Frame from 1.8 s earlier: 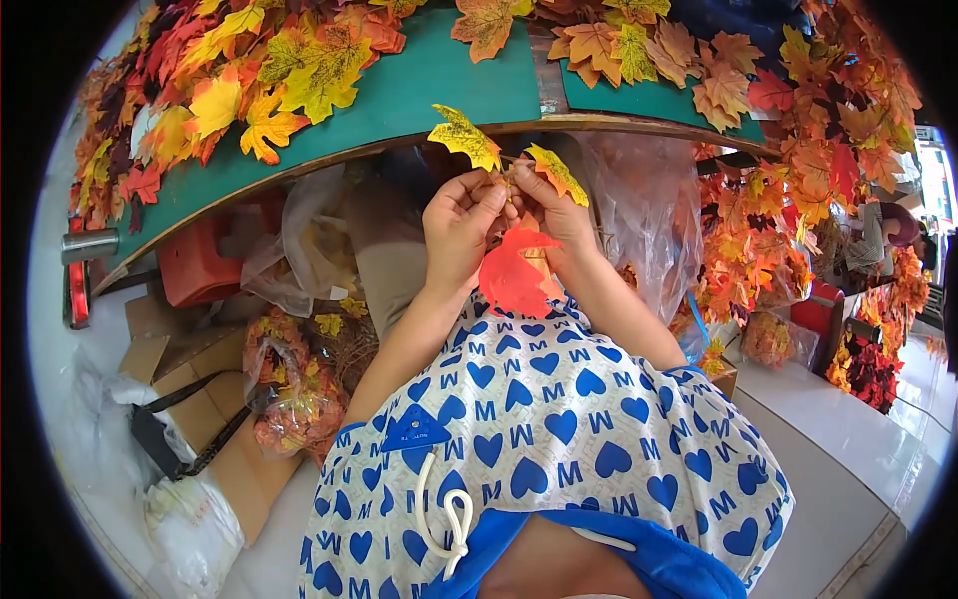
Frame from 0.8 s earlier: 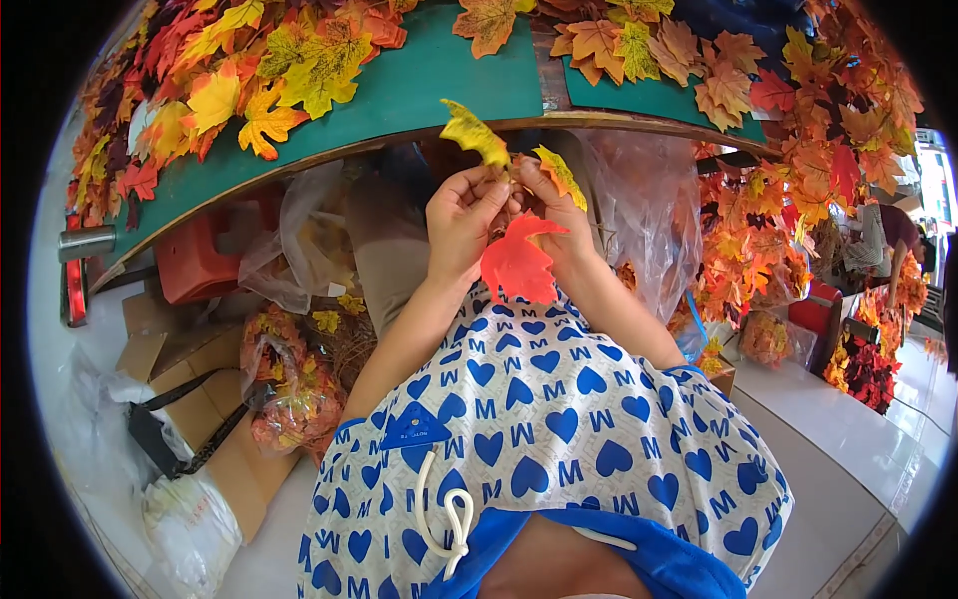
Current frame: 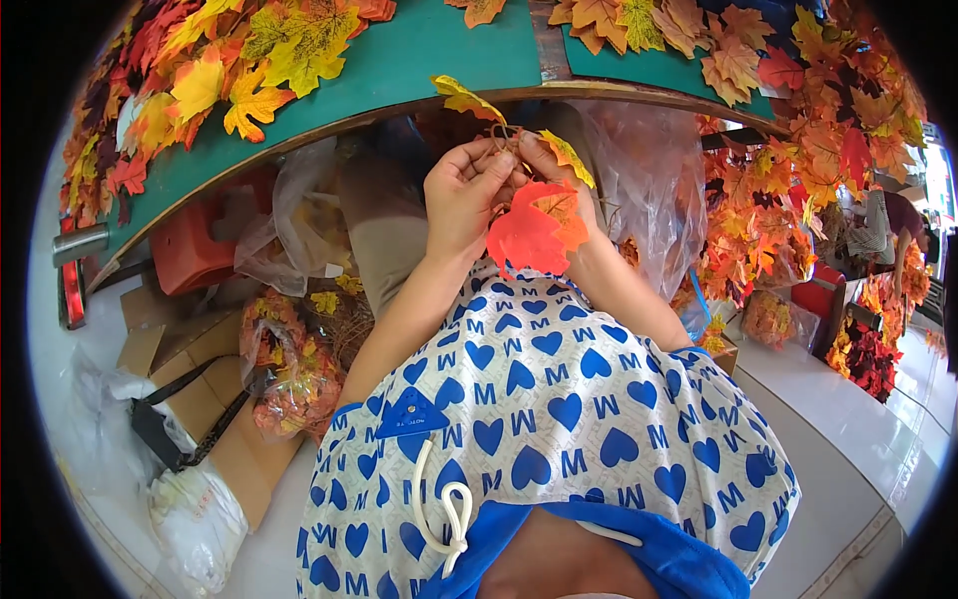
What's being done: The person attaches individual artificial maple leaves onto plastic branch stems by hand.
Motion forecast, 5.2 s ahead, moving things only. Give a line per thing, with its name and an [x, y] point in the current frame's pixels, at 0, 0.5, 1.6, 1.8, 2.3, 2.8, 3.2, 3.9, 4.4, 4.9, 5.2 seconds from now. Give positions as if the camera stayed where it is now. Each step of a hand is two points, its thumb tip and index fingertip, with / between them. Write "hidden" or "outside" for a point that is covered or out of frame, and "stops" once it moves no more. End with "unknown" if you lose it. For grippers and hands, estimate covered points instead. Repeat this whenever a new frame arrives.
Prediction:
plastic branch with maple leaves: [527, 217] [528, 221] [523, 204] [510, 217] [505, 205] [453, 218] [457, 212] [491, 200] [508, 207] [508, 198] [505, 196]
peach-orange leaf pair: [479, 7] [479, 7] [479, 7] [479, 7] [479, 7] [479, 7] [479, 7] outside [505, 88] [506, 94] [498, 93]
right hand: [530, 137]/[522, 141] [518, 154]/[519, 148] [537, 178]/[525, 148] [538, 199]/[521, 180] [528, 147]/[516, 143] [383, 226]/[390, 214] [425, 138]/[422, 127] [571, 6]/outside [517, 117]/[514, 102] [515, 118]/[521, 105] [518, 118]/[511, 110]

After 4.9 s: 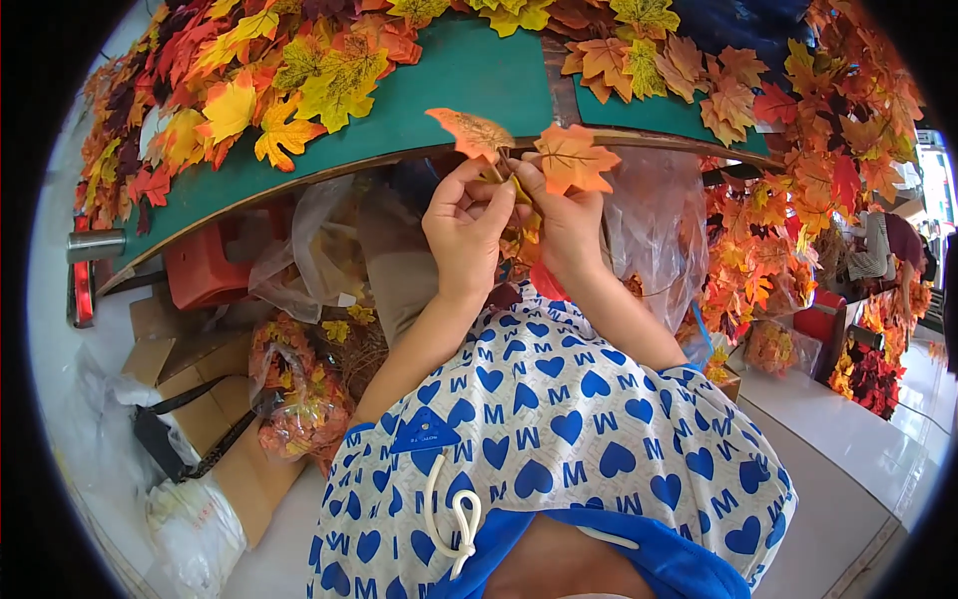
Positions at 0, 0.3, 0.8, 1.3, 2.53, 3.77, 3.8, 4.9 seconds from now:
plastic branch with maple leaves: [521, 240] [518, 238] [518, 238] [519, 242] [517, 250] [377, 274] [365, 275] [419, 260]
peach-orange leaf pair: [524, 150] [517, 147] [515, 149] [523, 158] [508, 235] [283, 334] [286, 324] hidden
left hand: [507, 188]/[491, 159] [513, 188]/[495, 155] [513, 187]/[495, 154] [509, 189]/[496, 159] [491, 170]/[499, 170] [309, 282]/[290, 233] [298, 291]/[279, 240] [449, 230]/[446, 191]
right hand: [528, 165]/[533, 153] [531, 165]/[524, 156] [528, 168]/[523, 160] [521, 180]/[524, 168] [527, 225]/[521, 201] outside outside outside

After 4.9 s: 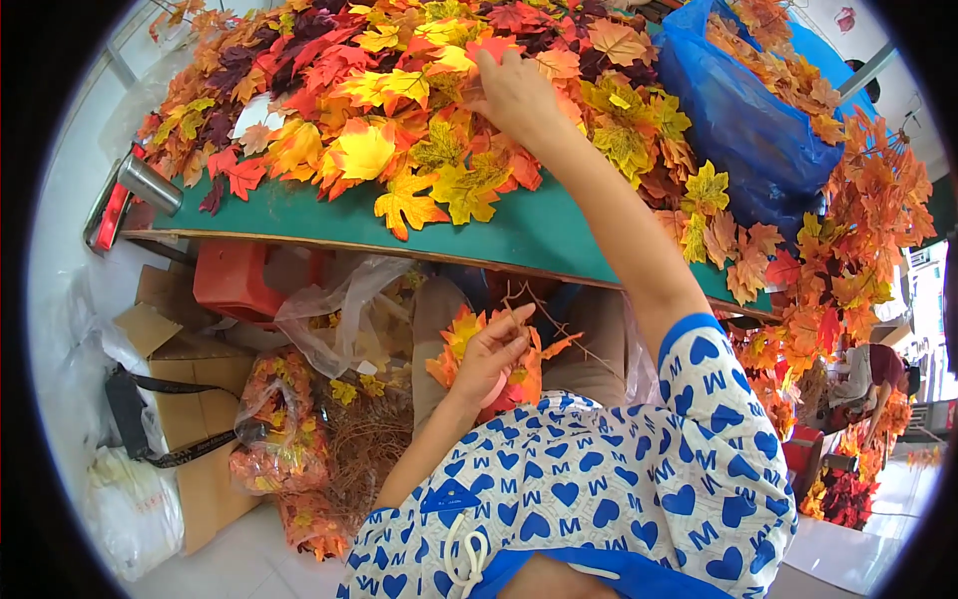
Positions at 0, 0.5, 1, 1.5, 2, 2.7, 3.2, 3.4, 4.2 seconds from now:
plastic branch with maple leaves: [491, 356] [492, 356] [494, 354] [495, 358] [494, 357] [533, 340] [563, 358] stops
maroon and red leaf pair: [486, 72] [527, 93] [526, 89] [546, 76] [548, 99] [579, 198] [607, 284] [600, 288] [596, 294]
left hand: [525, 339]/[527, 306] [527, 344]/[529, 312] [531, 338]/[533, 308] [531, 339]/[533, 309] [531, 338]/[533, 309] [539, 301]/[533, 278] [576, 318]/[566, 282] stops
right hand: [490, 83]/[496, 69] [556, 105]/[547, 95] [535, 69]/[548, 73] [569, 61]/[564, 47] [564, 76]/[568, 72] [587, 211]/[584, 208] [599, 300]/[587, 298] [598, 303]/[581, 302] [591, 307]/[582, 307]

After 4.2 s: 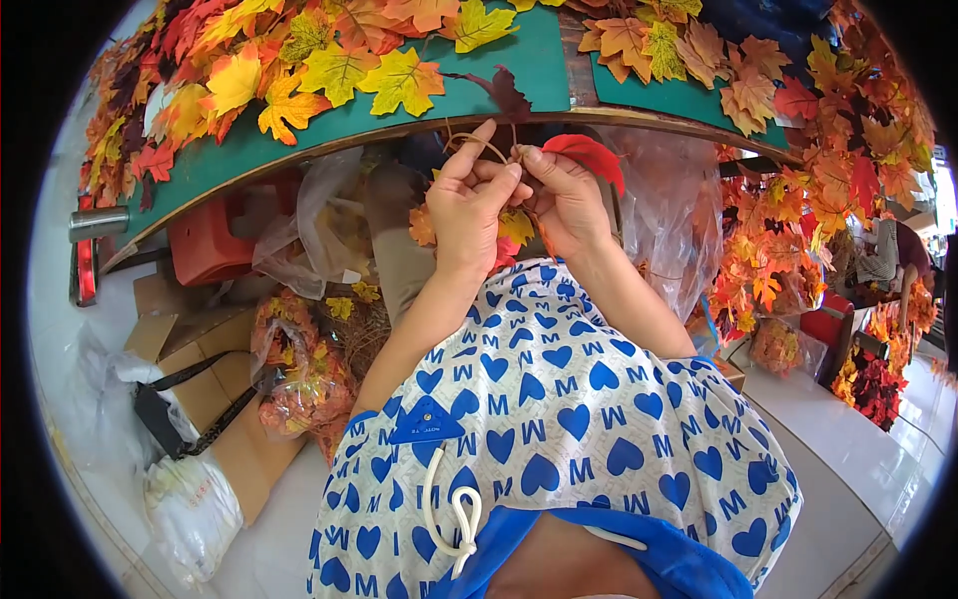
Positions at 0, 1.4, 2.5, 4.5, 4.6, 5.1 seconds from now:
plastic branch with maple leaves: [509, 228] [487, 212] [489, 227] [498, 258] stops
maroon and red leaf pair: [539, 132] [492, 193] [425, 269] [475, 289] stops
small tan-orange leaf pair: hidden [705, 48] [705, 48] [489, 155] stops
left hand: [516, 167]/[492, 126] [459, 177]/[458, 161] [425, 192]/[427, 180] [490, 197]/[477, 180] stops
right hand: [536, 149]/[525, 152] [501, 204]/[502, 196] [691, 96]/[685, 69] [502, 173]/[489, 178] stops

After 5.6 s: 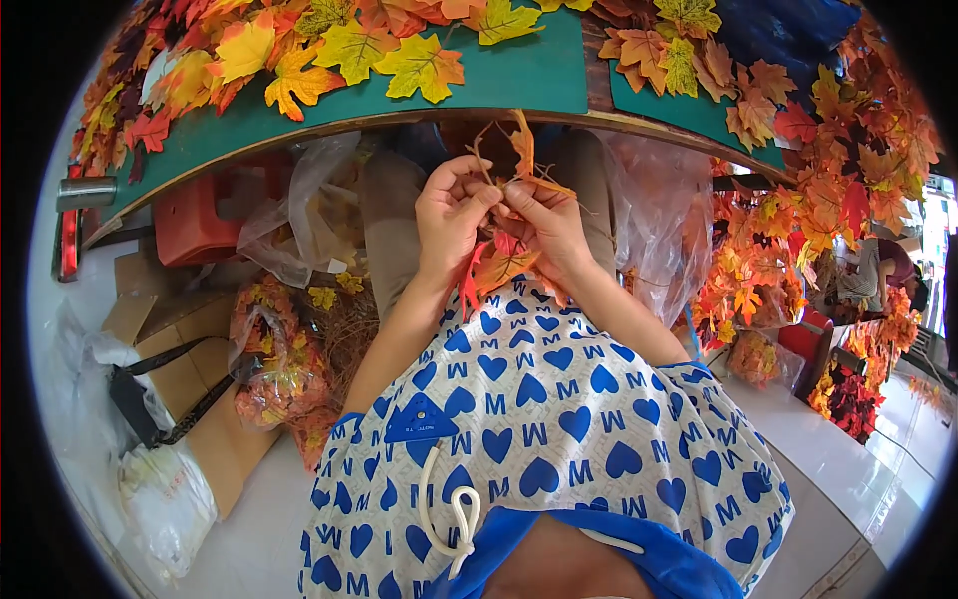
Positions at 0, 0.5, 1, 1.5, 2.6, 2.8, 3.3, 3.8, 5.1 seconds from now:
plastic branch with maple leaves: [504, 252] [512, 259] [505, 237] [494, 231] [472, 249] [482, 247] [481, 253] [494, 252] [507, 241]
large orange leaf pair: hidden hidden hidden hidden outside outside [487, 136] [493, 123] [515, 150]
left hand: [498, 188]/[488, 165] [498, 202]/[494, 181] [495, 212]/[496, 195] [482, 185]/[491, 175] [412, 209]/[419, 195] [440, 166]/[444, 161] [465, 158]/[456, 141] [471, 158]/[472, 147] [480, 176]/[486, 150]
right hand: [515, 184]/[506, 185] [522, 198]/[519, 191] [513, 187]/[515, 168] [504, 227]/[494, 200] outside outside [487, 146]/[487, 140] [500, 144]/[488, 149] [499, 181]/[496, 191]

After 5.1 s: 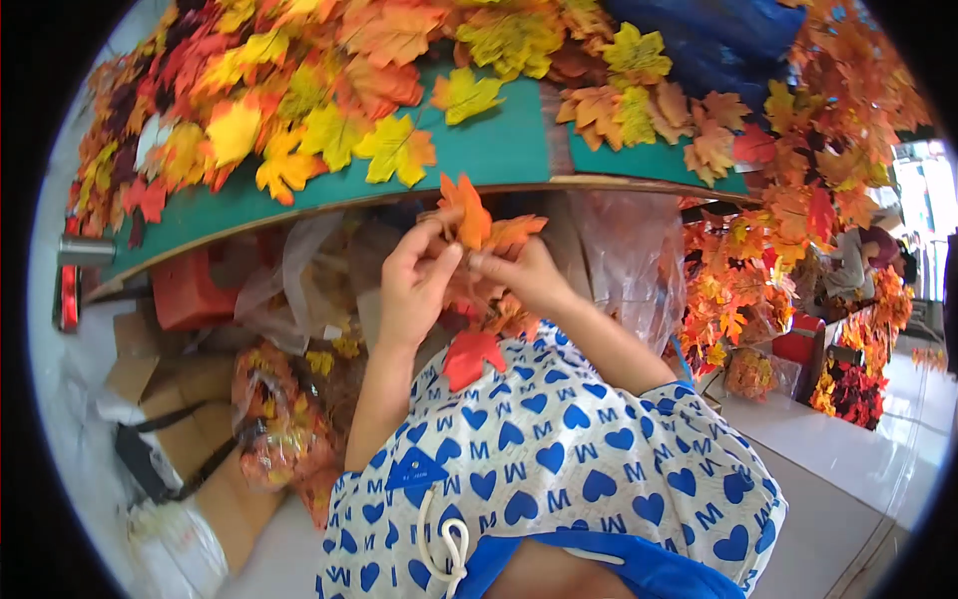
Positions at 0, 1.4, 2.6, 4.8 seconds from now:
plastic branch with maple leaves: [486, 307] [448, 295] [450, 294] [485, 309]
large orange leaf pair: [486, 222] [417, 270] [429, 260] hidden
yellow leaf pair with orange tips: hidden [275, 87] [335, 101] [454, 218]
left hand: [456, 250]/[459, 225] [376, 270]/[365, 232] [389, 258]/[380, 221] [463, 263]/[454, 231]
right hand: [475, 251]/[473, 260] [330, 84]/[321, 76] [367, 106]/[368, 120] [488, 261]/[472, 247]

